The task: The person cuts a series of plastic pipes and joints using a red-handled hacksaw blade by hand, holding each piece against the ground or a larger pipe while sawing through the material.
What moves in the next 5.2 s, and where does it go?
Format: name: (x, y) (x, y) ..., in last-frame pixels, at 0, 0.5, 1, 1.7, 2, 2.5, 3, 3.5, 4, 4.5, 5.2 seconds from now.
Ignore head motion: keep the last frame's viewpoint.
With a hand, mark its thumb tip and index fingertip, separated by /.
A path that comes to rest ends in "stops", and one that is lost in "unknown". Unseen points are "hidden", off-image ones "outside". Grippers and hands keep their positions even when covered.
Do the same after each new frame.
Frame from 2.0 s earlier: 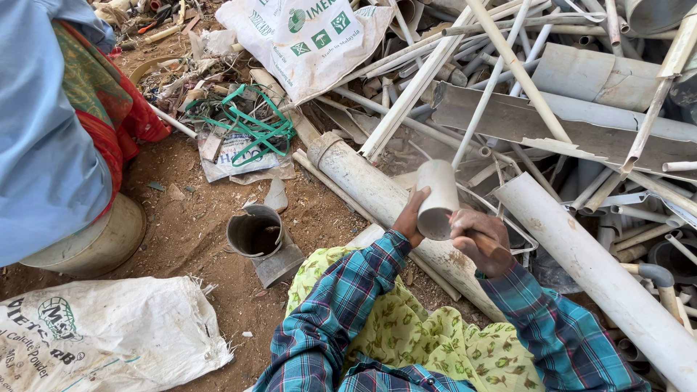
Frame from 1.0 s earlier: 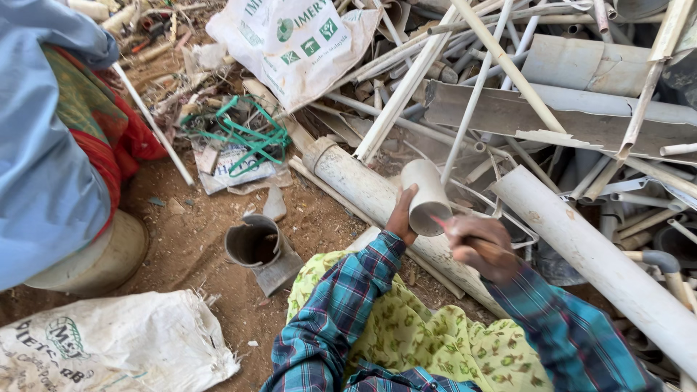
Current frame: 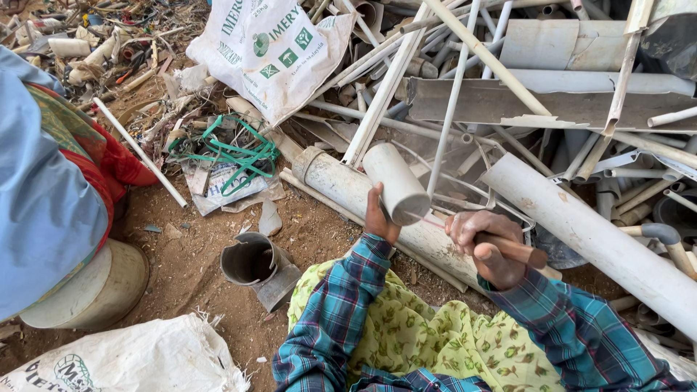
short white plastic pipe: (395, 183) (395, 188) (405, 189) (402, 194) (412, 194) (409, 193) (412, 177) (380, 188) (389, 190) (392, 190) (412, 198)
red blade with wooden handle: (485, 240) (452, 260) (450, 240) (421, 268) (422, 257) (448, 232) (460, 232) (431, 272) (442, 254) (441, 252) (436, 244)
left hand: (378, 183)/(389, 178) (383, 186)/(376, 179) (401, 191)/(378, 186) (395, 188)/(386, 184) (400, 191)/(387, 186) (408, 193)/(385, 180) (392, 192)/(380, 179) (370, 183)/(352, 184) (380, 185)/(360, 184) (384, 185)/(367, 183) (401, 191)/(392, 180)
right hand: (479, 243)/(459, 233) (452, 282)/(440, 263) (449, 259)/(441, 251) (397, 309)/(399, 295) (394, 294)/(405, 274) (434, 245)/(431, 243) (451, 243)/(442, 236) (424, 306)/(421, 285) (434, 278)/(430, 261) (431, 273)/(428, 258) (409, 261)/(418, 251)

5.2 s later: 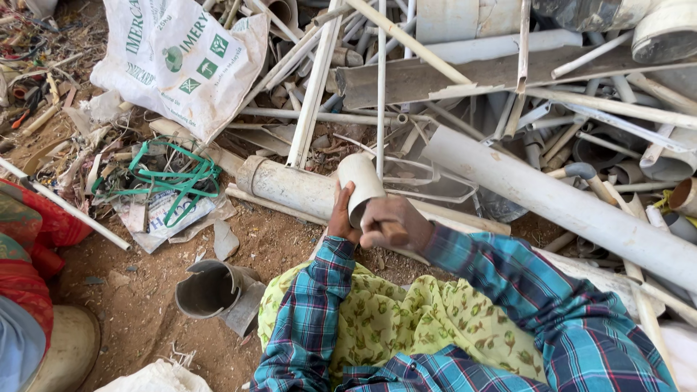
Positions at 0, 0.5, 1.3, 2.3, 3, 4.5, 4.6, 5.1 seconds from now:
short white plastic pipe: (362, 187) (353, 189) (361, 184) (366, 190) (347, 187) (354, 189) (369, 189) (368, 186)
red blade with wooden handle: (387, 228) (395, 216) (400, 214) (394, 211) (381, 257) (392, 219) (395, 210) (388, 218)
left hand: (348, 182)/(340, 173) (339, 182)/(332, 177) (345, 183)/(346, 173) (349, 188)/(348, 181) (339, 183)/(320, 179) (339, 188)/(331, 182) (353, 188)/(352, 180) (349, 187)/(346, 178)
right hand: (363, 250)/(371, 238) (388, 241)/(389, 233) (386, 242)/(384, 230) (372, 238)/(378, 233) (367, 290)/(372, 273) (379, 237)/(383, 234) (366, 224)/(375, 222) (360, 232)/(366, 226)

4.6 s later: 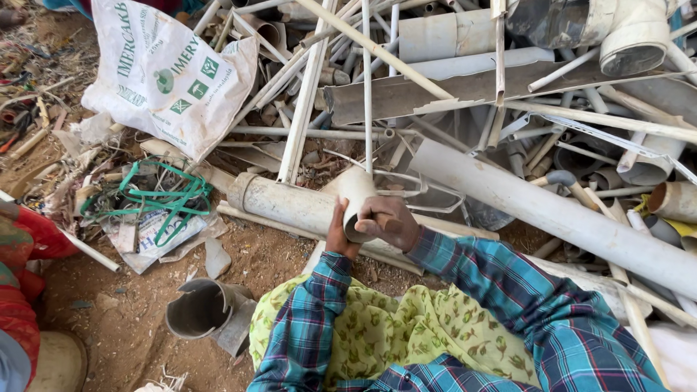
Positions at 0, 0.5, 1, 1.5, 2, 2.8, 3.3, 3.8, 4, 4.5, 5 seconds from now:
short white plastic pipe: (357, 201) (357, 199) (361, 204) (362, 206) (359, 205) (340, 203) (346, 202) (357, 201) (347, 205) (347, 203) (340, 202)
red blade with wooden handle: (382, 221) (376, 229) (390, 226) (388, 225) (388, 237) (388, 221) (389, 222) (374, 247) (376, 262) (372, 272) (377, 276)
left hand: (341, 202)/(341, 194) (337, 201)/(334, 192) (342, 205)/(344, 197) (342, 207)/(345, 198) (339, 203)/(335, 194) (320, 201)/(318, 194) (326, 202)/(327, 192) (339, 203)/(338, 192) (333, 202)/(323, 198) (333, 201)/(321, 198) (329, 199)/(314, 195)
right hand: (354, 235)/(363, 234) (349, 244)/(355, 238) (357, 237)/(361, 231) (359, 238)/(364, 234) (366, 256)/(368, 247) (380, 237)/(375, 237) (375, 238)/(371, 238) (352, 271)/(356, 258) (354, 290)/(362, 280) (360, 312)/(362, 291) (363, 306)/(365, 289)

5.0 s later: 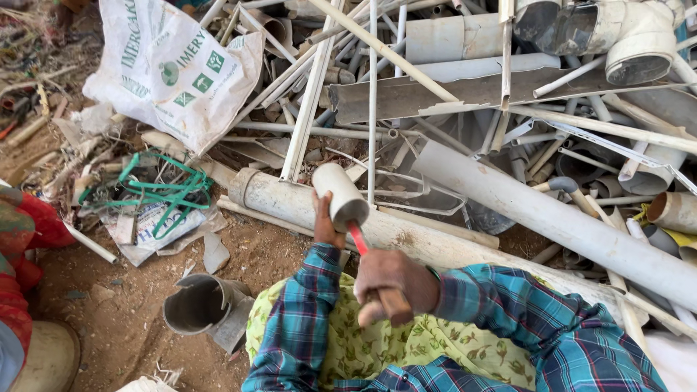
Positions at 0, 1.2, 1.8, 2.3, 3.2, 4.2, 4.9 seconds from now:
short white plastic pipe: (340, 196) (341, 188) (325, 181) (335, 188) (342, 192) (315, 187) (336, 191)
red blade with wooden handle: (377, 272) (380, 225) (373, 248) (369, 276) (366, 265) (379, 247) (392, 210)
left hand: (329, 193)/(313, 189) (321, 189)/(332, 176) (313, 184)/(299, 184) (325, 189)/(315, 180) (330, 191)/(322, 182) (295, 192)/(310, 182) (315, 194)/(327, 185)
right hand: (362, 302)/(364, 284) (374, 254)/(369, 236) (370, 279)/(369, 267) (354, 321)/(359, 294) (353, 306)/(357, 284) (390, 258)/(379, 249) (386, 217)/(383, 227)

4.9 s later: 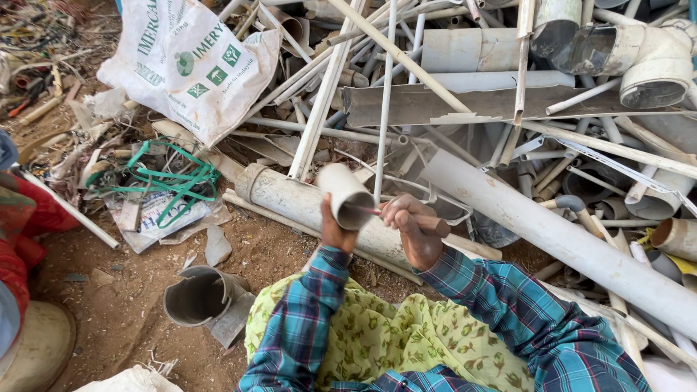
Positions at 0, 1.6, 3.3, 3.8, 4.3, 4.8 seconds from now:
red blade with wooden handle: (405, 219) (544, 55) hidden outside (546, 267) (596, 276)
dark grey plastic pipe elbow: hidden hidden outside outside (472, 234) (447, 227)
left hand: (325, 197)/(336, 190) (357, 208)/(335, 203) (482, 241)/(482, 232) (430, 239)/(436, 230) (446, 257)/(426, 201) (453, 268)/(439, 214)
right hand: (399, 224)/(394, 234) outside outside outside (489, 263)/(495, 252) (589, 283)/(584, 281)

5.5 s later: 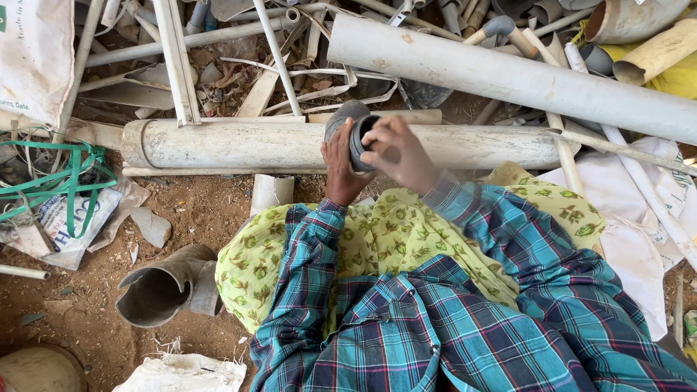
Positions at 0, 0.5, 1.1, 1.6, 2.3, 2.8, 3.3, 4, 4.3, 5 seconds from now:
red blade with wooden handle: (381, 149) (375, 150) (364, 167) (389, 164) (383, 162) (399, 166) (385, 185) (368, 180) (348, 168) (356, 159)
dark grey plastic pipe elbow: (353, 131) (342, 114) (335, 119) (336, 119) (347, 122) (354, 121) (347, 123) (344, 122) (342, 114) (339, 117)
left hand: (381, 171)/(348, 124) (353, 155)/(350, 126) (336, 161)/(325, 124) (341, 160)/(327, 125) (344, 158)/(340, 123) (354, 157)/(348, 128) (343, 154)/(334, 128) (339, 144)/(331, 121) (343, 135)/(336, 116) (333, 136)/(329, 118)
right hand: (362, 160)/(367, 144) (363, 165)/(365, 142) (368, 180)/(365, 165) (384, 185)/(377, 162) (377, 177)/(371, 157) (394, 179)/(384, 160) (377, 209)/(365, 179) (371, 200)/(354, 169) (356, 189)/(339, 159) (353, 174)/(341, 159)

